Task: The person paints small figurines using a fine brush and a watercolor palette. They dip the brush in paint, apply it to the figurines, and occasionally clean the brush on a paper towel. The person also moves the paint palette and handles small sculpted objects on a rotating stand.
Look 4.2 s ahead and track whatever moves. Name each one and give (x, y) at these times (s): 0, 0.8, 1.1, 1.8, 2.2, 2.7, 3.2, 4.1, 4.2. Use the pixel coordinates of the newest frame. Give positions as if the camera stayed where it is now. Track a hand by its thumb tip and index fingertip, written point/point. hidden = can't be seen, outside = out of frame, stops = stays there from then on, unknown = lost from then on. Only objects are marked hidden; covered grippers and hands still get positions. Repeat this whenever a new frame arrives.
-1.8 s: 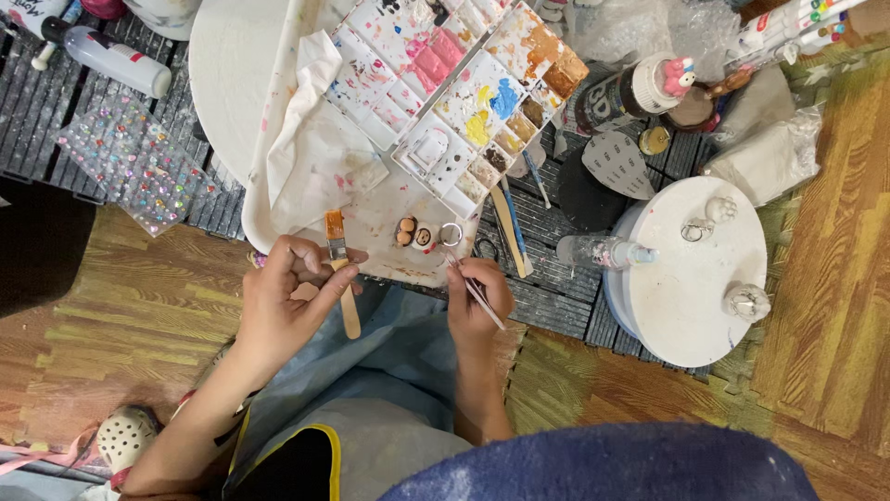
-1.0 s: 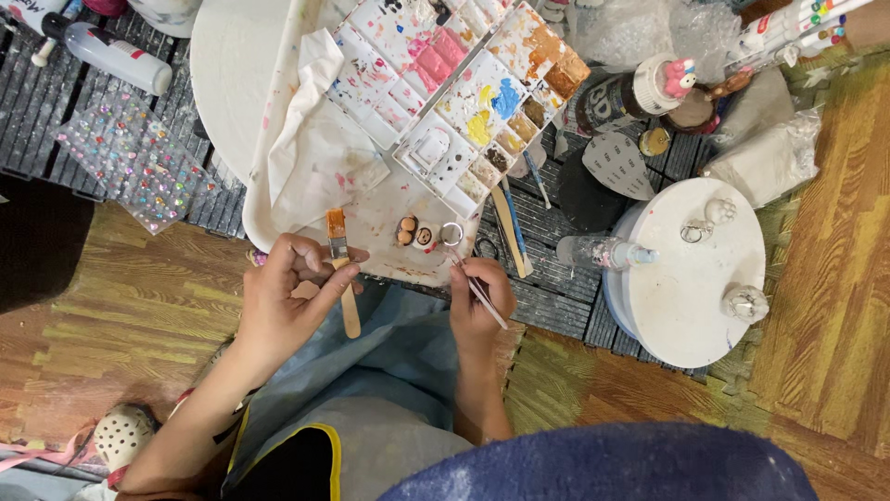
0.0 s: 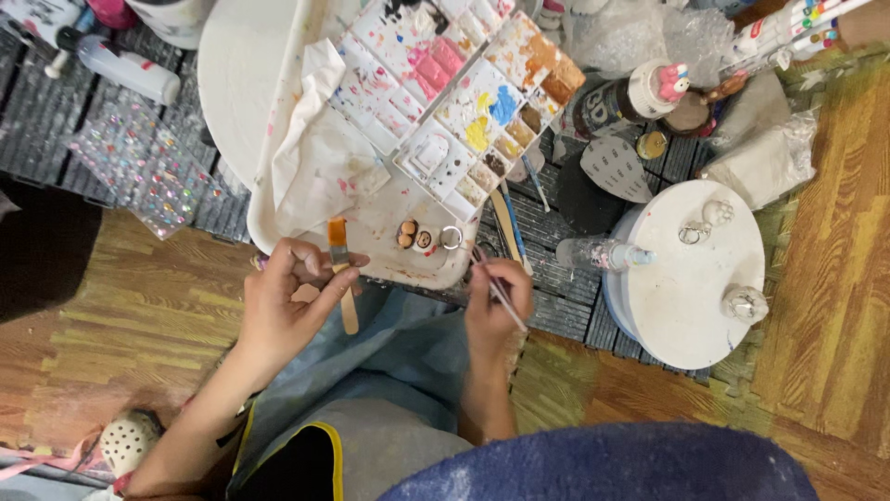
flat wooden-handled brush with orange bristles: (343, 277) (269, 242) (263, 242) (271, 231) (321, 225) (384, 176) (392, 171) (359, 164) (359, 164)
thin pink detail brush: (501, 294) (450, 254) (459, 253) (490, 244) (498, 255) (588, 264) (655, 283) (840, 260) (884, 244)
small painted figurine keychain: (421, 238) (421, 238) (421, 238) (398, 224) (431, 237) (499, 242) (548, 253) (725, 227) (772, 211)
left hand: (349, 271)/(318, 266) (275, 249)/(236, 251) (266, 250)/(227, 255) (285, 235)/(253, 208) (328, 242)/(310, 192) (395, 188)/(387, 133) (415, 206)/(407, 150) (781, 210)/(789, 192) (818, 194)/(831, 172)
right hand: (477, 263)/(487, 263) (446, 264)/(444, 256) (456, 260)/(450, 252) (455, 230)/(482, 242) (460, 236)/(488, 253) (544, 238)/(578, 262) (604, 253)/(643, 280) (762, 227)/(826, 244) (808, 210)/(874, 225)

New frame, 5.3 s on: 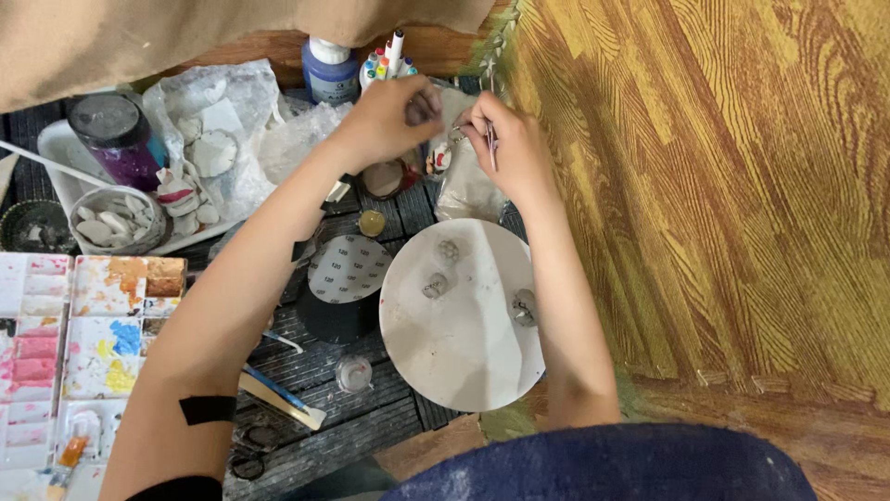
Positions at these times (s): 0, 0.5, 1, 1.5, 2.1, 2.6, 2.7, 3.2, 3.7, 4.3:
thin pink detail brush: (491, 138) (477, 112) (482, 103) (496, 111) (511, 115) (497, 105) (489, 106) (472, 79) (462, 147) (432, 151)
small painted figurine keychain: (439, 157) (437, 136) (440, 125) (441, 133) (457, 133) (438, 131) (432, 130) (425, 143) (420, 154) (425, 164)
left hand: (440, 129)/(432, 110) (377, 84)/(369, 75) (357, 102)/(352, 88) (416, 111)/(424, 113) (427, 136)/(448, 119) (410, 118)/(420, 108) (396, 109)/(409, 96) (366, 115)/(367, 90) (341, 128)/(351, 115) (333, 154)/(340, 144)
right hand: (465, 129)/(487, 124) (468, 103)/(476, 103) (469, 99)/(483, 96) (472, 100)/(492, 101) (480, 101)/(509, 102) (468, 100)/(492, 98) (462, 101)/(486, 98) (437, 79)/(463, 73) (455, 150)/(462, 136) (434, 168)/(429, 140)

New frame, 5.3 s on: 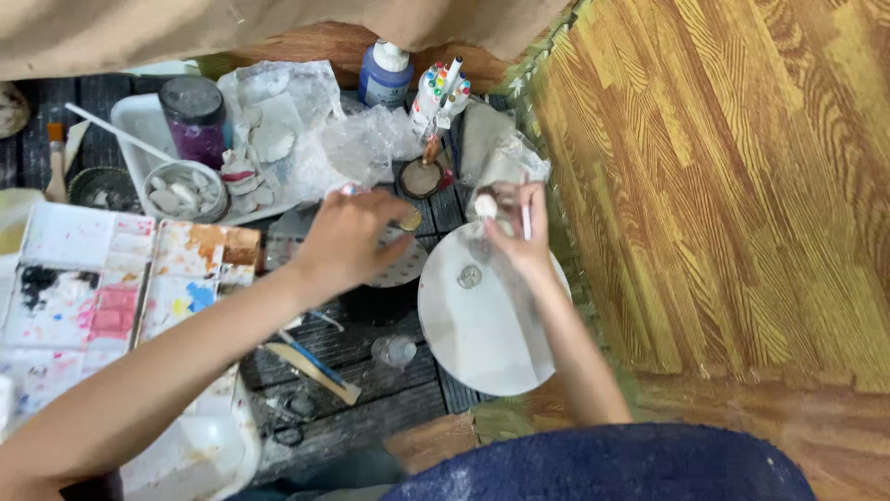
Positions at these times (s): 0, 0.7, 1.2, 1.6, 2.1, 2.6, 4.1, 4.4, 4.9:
flat wooden-handled brush with orange bristles: (138, 428) (138, 428) (138, 428) (138, 428) (138, 428) (138, 428) (268, 449) (246, 456) (245, 446)
thin pink detail brush: (526, 212) (365, 456) (301, 485) (282, 457) (294, 434) (198, 449) (168, 463) stops
small painted figurine keychain: (487, 206) (328, 408) (267, 439) (253, 426) (228, 446) (131, 491) (76, 500) (100, 487) (138, 474)
white folding watercolor palette: (136, 309) (136, 309) (136, 309) (136, 309) (136, 309) (136, 309) (136, 309) (104, 344) (71, 369)
paint-stained white plastic tray: (139, 404) (139, 404) (139, 404) (139, 404) (139, 404) (139, 404) (110, 415) (79, 426) (77, 434)
left hand: (405, 241)/(406, 218) (300, 449)/(299, 434) (233, 479)/(231, 449) (233, 459)/(225, 449) (218, 460)/(206, 442) outside (57, 500)/outside (68, 491)/(51, 500) (124, 465)/(101, 472)
right hand: (485, 218)/(509, 191) (320, 418)/(372, 417) (253, 455)/(287, 445) (251, 435)/(293, 431) (292, 432)/(308, 405) (248, 452)/(235, 443) (265, 449)/(267, 438) (256, 450)/(249, 446) (253, 438)/(254, 434)

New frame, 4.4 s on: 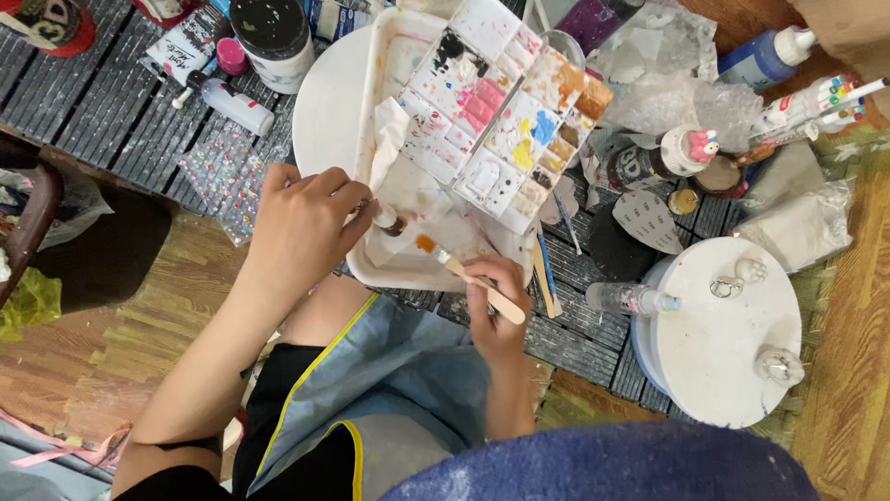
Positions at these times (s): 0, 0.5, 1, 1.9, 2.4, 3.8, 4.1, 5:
flat wooden-handled brush with orange bristles: (470, 278) (470, 271) (484, 260) (463, 271) (441, 269) (506, 285) (504, 281) (495, 289)
small painted figurine keychain: (388, 220) (413, 231) (421, 218) (418, 218) (410, 218) (452, 212) (463, 215) (463, 223)
left hand: (373, 206)/(359, 204) (410, 217)/(397, 209) (412, 202)/(401, 194) (408, 200)/(395, 191) (404, 198)/(395, 189) (449, 205)/(430, 197) (457, 214)/(441, 203) (461, 231)/(451, 225)
right hand: (472, 280)/(473, 273) (472, 271)/(478, 267) (484, 261)/(491, 256) (457, 267)/(471, 275) (432, 280)/(455, 278) (522, 282)/(512, 278) (503, 283)/(502, 273) (486, 286)/(496, 280)

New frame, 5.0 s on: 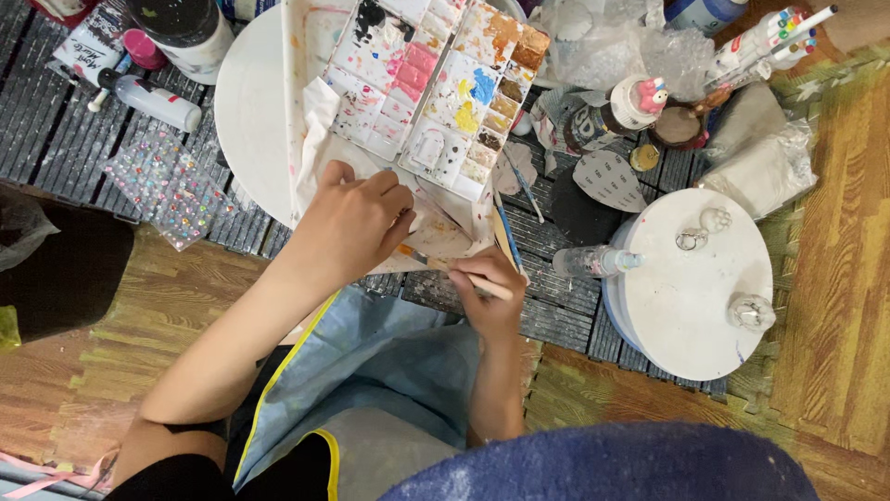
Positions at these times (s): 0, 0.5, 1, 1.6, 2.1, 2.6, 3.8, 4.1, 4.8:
flat wooden-handled brush with orange bristles: (456, 273) (464, 255) (474, 246) (467, 248) (483, 246) (482, 258) (464, 225) (464, 236) (460, 236)
paint-stained white plastic tray: (389, 139) (388, 145) (382, 145) (379, 148) (382, 149) (389, 152) (376, 153) stops
left hand: (410, 217)/(399, 213) (403, 207)/(392, 198) (403, 212)/(398, 199) (397, 206)/(390, 192) (392, 199)/(383, 193) (383, 193)/(373, 184) (392, 189)/(379, 184) stops
right hand: (449, 270)/(458, 263) (466, 253)/(474, 248) (480, 245)/(479, 241) (476, 244)/(474, 243) (490, 243)/(489, 242) (485, 240)/(489, 250) (480, 222)/(471, 218) (476, 231)/(466, 227) (465, 230)/(457, 230)

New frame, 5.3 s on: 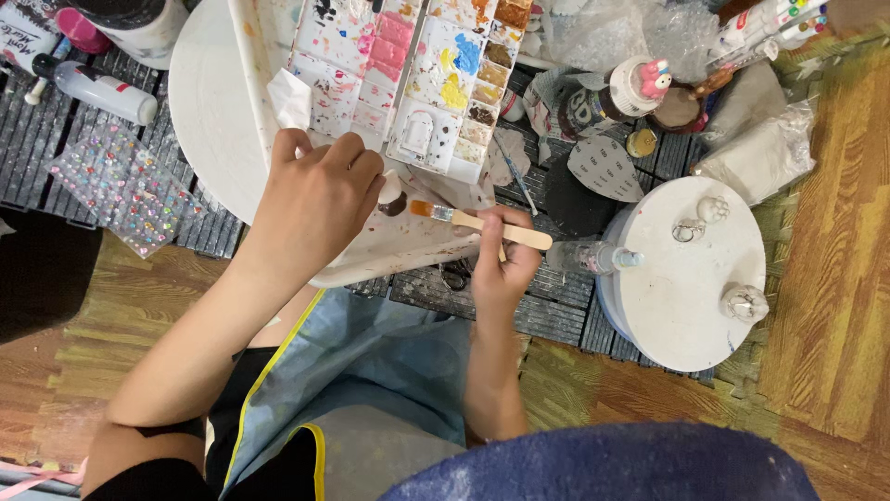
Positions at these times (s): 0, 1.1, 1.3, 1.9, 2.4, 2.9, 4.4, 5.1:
flat wooden-handled brush with orange bristles: (480, 225) (485, 229) (485, 240) (475, 247) (476, 244) (449, 265) (476, 236) (448, 229)
small painted figurine keychain: (391, 193) (387, 211) (387, 204) (392, 205) (396, 207) (392, 208) (395, 207) (400, 211)
left hand: (384, 181)/(366, 180) (420, 220)/(429, 169) (407, 209)/(413, 182) (379, 192)/(385, 164) (377, 190)/(383, 175) (373, 187)/(377, 166) (380, 206)/(373, 191) (377, 217)/(373, 199)
right hand: (492, 221)/(485, 217) (492, 245)/(482, 228) (495, 245)/(482, 236) (483, 248)/(474, 240) (486, 244)/(477, 239) (449, 259)/(445, 257) (477, 241)/(480, 232) (440, 233)/(455, 222)

